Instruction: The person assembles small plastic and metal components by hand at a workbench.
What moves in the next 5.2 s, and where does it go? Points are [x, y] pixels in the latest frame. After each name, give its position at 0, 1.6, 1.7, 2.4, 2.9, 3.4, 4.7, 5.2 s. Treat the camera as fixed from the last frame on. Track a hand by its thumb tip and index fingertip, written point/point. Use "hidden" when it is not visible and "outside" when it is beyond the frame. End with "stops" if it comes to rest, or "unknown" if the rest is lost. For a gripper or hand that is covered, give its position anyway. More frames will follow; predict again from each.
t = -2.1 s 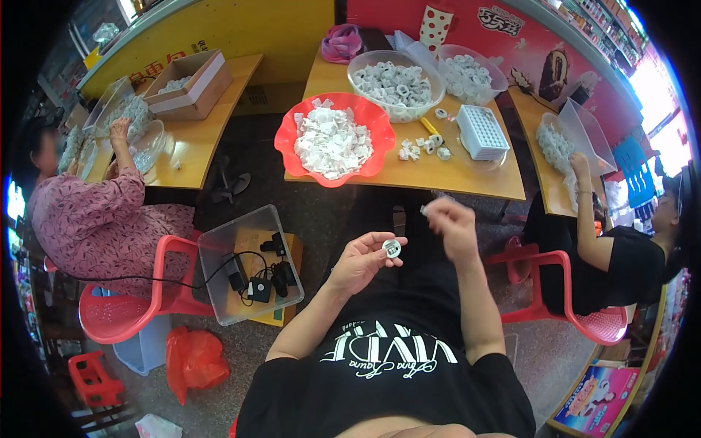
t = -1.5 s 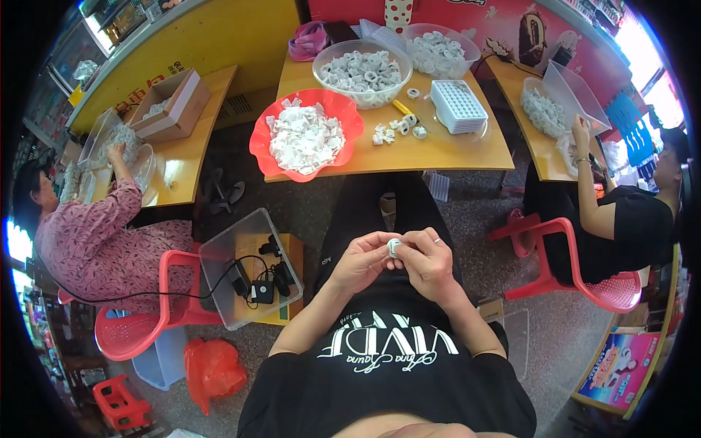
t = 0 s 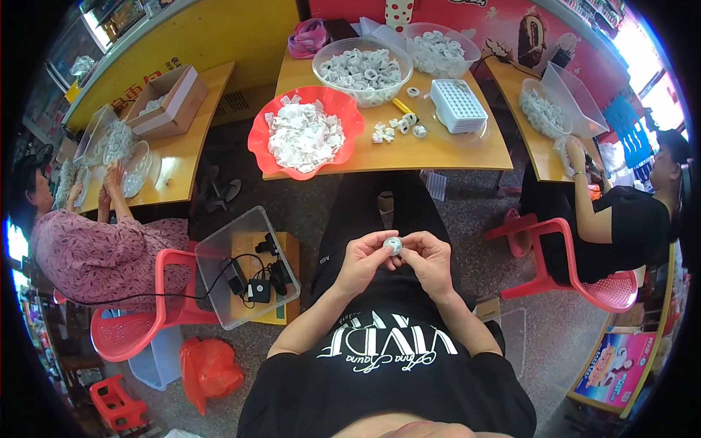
left hand: [391, 247]/[398, 233] [398, 255]/[397, 224] [397, 256]/[398, 226] [393, 261]/[400, 242] [394, 266]/[399, 247] [395, 261]/[402, 243] [389, 254]/[398, 236] [389, 257]/[398, 240]

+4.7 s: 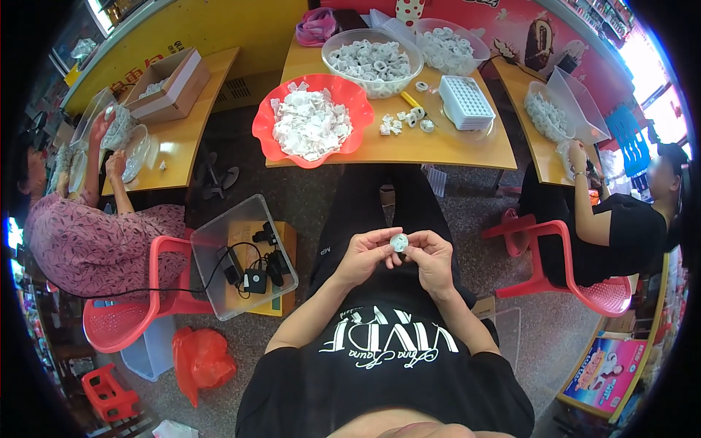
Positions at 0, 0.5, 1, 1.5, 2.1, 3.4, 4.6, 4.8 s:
round white plastic socket housing: [399, 242] [398, 246] [403, 246] [379, 228] [371, 226] [394, 242] [401, 255] [400, 249]
small white plastic cover insert: [399, 241] [398, 245] [403, 244] [379, 227] [371, 225] [394, 241] [401, 252] [400, 248]
yellow-handled screwdriver: [410, 101] [410, 101] [410, 101] [410, 101] hidden [405, 260] hidden hidden
left hand: [392, 247]/[400, 230] [392, 251]/[402, 234] [396, 250]/[406, 235] [368, 227]/[381, 215] [358, 222]/[376, 210] [388, 245]/[400, 230] [396, 254]/[408, 244] [391, 246]/[405, 238]
right hand: [406, 247]/[407, 239] [406, 250]/[408, 243] [409, 249]/[412, 242] [430, 113]/[429, 110] [423, 104]/[407, 89] [408, 269]/[405, 260] [408, 254]/[404, 265] [408, 254]/[409, 254]

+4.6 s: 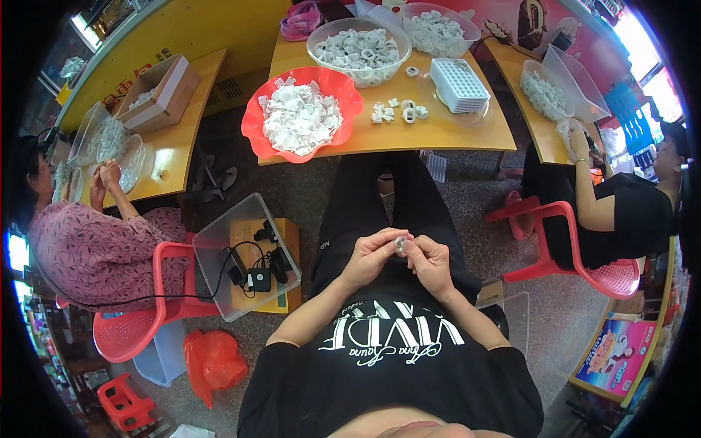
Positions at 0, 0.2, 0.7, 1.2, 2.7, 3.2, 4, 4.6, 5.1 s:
round white plastic socket housing: [401, 244] [399, 239] [396, 239] [395, 237] [384, 226] [387, 225] [231, 201] [227, 185] [220, 160]
left hand: [396, 244]/[407, 233] [390, 236]/[404, 227] [387, 234]/[401, 227] [384, 229]/[402, 223] [373, 223]/[386, 216] [376, 223]/[387, 216] [229, 202]/[226, 194] [226, 185]/[224, 177] [218, 158]/[216, 151]
right hand: [408, 244]/[405, 255] [408, 243]/[409, 244] [407, 246]/[406, 235] [410, 242]/[411, 239] [384, 113]/[379, 102] [385, 116]/[381, 106] stops

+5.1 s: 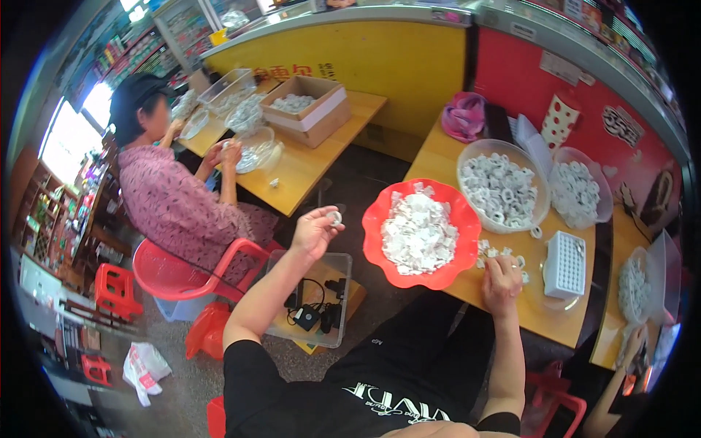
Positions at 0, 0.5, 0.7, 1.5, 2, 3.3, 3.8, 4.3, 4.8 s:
round white plastic socket housing: [334, 218] [355, 191] [341, 201] [330, 203] [336, 211] [420, 154] [436, 176] stops
left hand: [333, 216]/[334, 208] [353, 188]/[358, 184] [339, 199]/[343, 195] [327, 203]/[331, 197] [335, 210]/[339, 205] [418, 152]/[423, 150] [436, 173]/[439, 171] [421, 160]/[422, 156] [436, 335]/[447, 330]

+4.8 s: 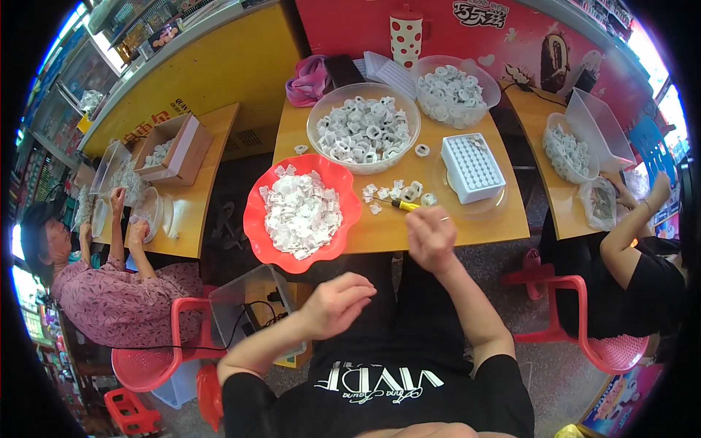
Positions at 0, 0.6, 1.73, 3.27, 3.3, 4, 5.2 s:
yellow-handled screwdriver: [406, 206] [406, 206] [407, 207] [423, 208] stops
round white plastic socket housing: [410, 194] [410, 194] [375, 274] [392, 278] [392, 279] [394, 281] [393, 289]
left hand: [366, 300]/[372, 291] [382, 300]/[391, 294] [358, 271]/[373, 263] [376, 271]/[392, 265] [376, 272]/[393, 266] [379, 277]/[394, 269] [383, 288]/[392, 282]
right hand: [413, 227]/[410, 216] [417, 203]/[420, 201] [411, 227]/[408, 216] [487, 148]/[488, 145] [485, 150]/[486, 146] [479, 176]/[482, 173] [424, 269]/[430, 259]

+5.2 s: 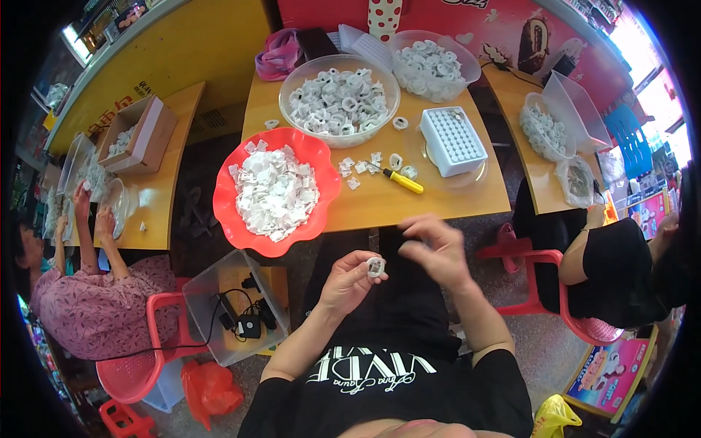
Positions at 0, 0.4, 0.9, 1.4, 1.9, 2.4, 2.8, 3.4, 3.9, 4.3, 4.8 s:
round white plastic socket housing: [376, 267] [377, 267] [376, 269] [380, 274] [383, 305] [379, 320] [353, 302] [361, 304] [380, 319] [380, 320] [381, 326]
small metal contact: hidden hidden [457, 135] [390, 274] [383, 303] [365, 302] [353, 302] [361, 304] [380, 319] [380, 320] [380, 326]
small white plastic cover insert: [354, 183] [354, 183] [354, 183] [354, 183] [354, 183] [354, 183] [354, 183] [378, 260] [400, 320] [400, 318] [384, 333]
left hand: [366, 266]/[376, 260] [363, 262]/[377, 258] [363, 265]/[377, 260] [367, 270]/[380, 264] [376, 302]/[385, 294] [372, 315]/[384, 310] [340, 297]/[352, 289] [347, 297]/[362, 292] [366, 302]/[385, 312] stops
right hand: [408, 245]/[414, 234] [467, 131]/[466, 118] [462, 142]/[461, 135] [400, 278]/[397, 271] [389, 307]/[391, 306] [385, 314]/[392, 311] [362, 195]/[366, 190] [386, 251]/[378, 249] [402, 315]/[404, 309] [402, 317]/[404, 311] [396, 332]/[390, 331]

